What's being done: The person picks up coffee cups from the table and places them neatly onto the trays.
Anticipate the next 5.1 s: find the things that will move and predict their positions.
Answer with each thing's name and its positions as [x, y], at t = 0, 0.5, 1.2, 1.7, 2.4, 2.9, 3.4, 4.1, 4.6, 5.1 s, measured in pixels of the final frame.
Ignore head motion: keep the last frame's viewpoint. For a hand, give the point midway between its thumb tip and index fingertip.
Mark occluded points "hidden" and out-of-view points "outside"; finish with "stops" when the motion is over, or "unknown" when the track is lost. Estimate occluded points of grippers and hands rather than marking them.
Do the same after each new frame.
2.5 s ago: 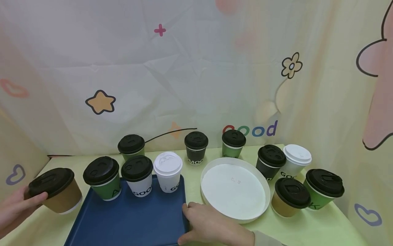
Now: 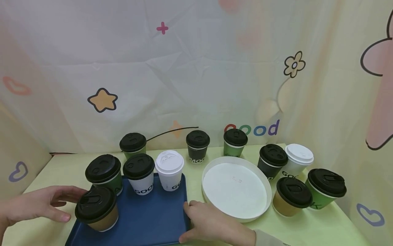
green paper cup with black lid: [134, 146] [134, 146] [134, 146] [134, 146] [134, 146] [138, 146] [133, 148] [139, 142] [143, 138] [160, 128]
left hand: [89, 198] [88, 161] [119, 141] [129, 137] [144, 139] [144, 141] [141, 145] unknown

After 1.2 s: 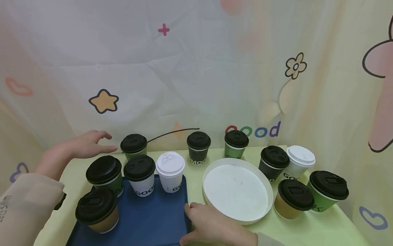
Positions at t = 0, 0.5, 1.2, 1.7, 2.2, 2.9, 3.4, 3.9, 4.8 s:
green paper cup with black lid: [134, 147] [134, 147] [134, 147] [138, 147] [133, 149] [139, 143] [144, 139] [160, 129] [179, 137]
left hand: [120, 142] [130, 138] [144, 140] [145, 143] [142, 146] unknown

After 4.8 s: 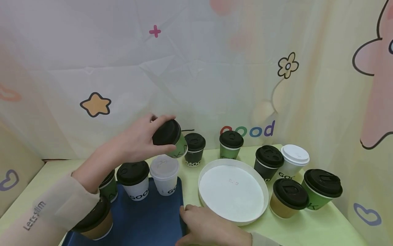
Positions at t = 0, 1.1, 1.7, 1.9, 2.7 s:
green paper cup with black lid: [171, 139] [152, 212] [133, 216] [134, 215] [132, 209]
left hand: [178, 132] [165, 203] [147, 205] [145, 202] [146, 193]

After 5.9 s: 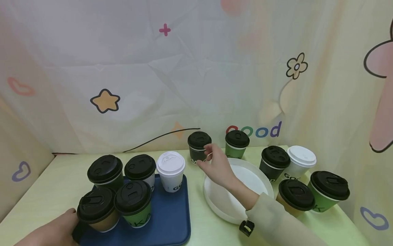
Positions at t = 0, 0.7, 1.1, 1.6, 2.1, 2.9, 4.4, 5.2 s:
black paper cup with black lid: [198, 147] [199, 147] [199, 147] [199, 147] [199, 146] [200, 143] [184, 198] [173, 202]
right hand: [201, 153] [207, 145] [204, 146] [198, 145] [196, 143] [197, 141] [183, 195] [172, 200]

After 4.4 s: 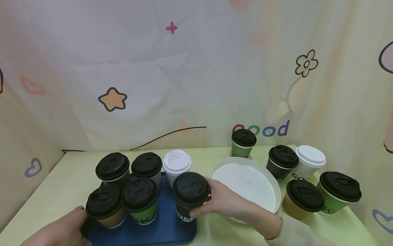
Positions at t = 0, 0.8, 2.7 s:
black paper cup with black lid: [190, 196] [179, 201] [151, 187]
blue rectangular tray: [161, 208] [161, 208] [154, 214]
right hand: [189, 194] [178, 198] [184, 213]

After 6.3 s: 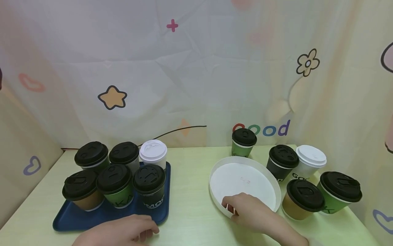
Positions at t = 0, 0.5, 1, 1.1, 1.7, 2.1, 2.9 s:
white round tray: [245, 188] [239, 189] [233, 192] [230, 193] [226, 194] stops
left hand: [159, 234] [177, 226] [194, 206] [195, 203] [197, 191] [198, 192] [200, 195]
right hand: [228, 208] [224, 212] [221, 218] [221, 218] [212, 220] [212, 218] [259, 212]

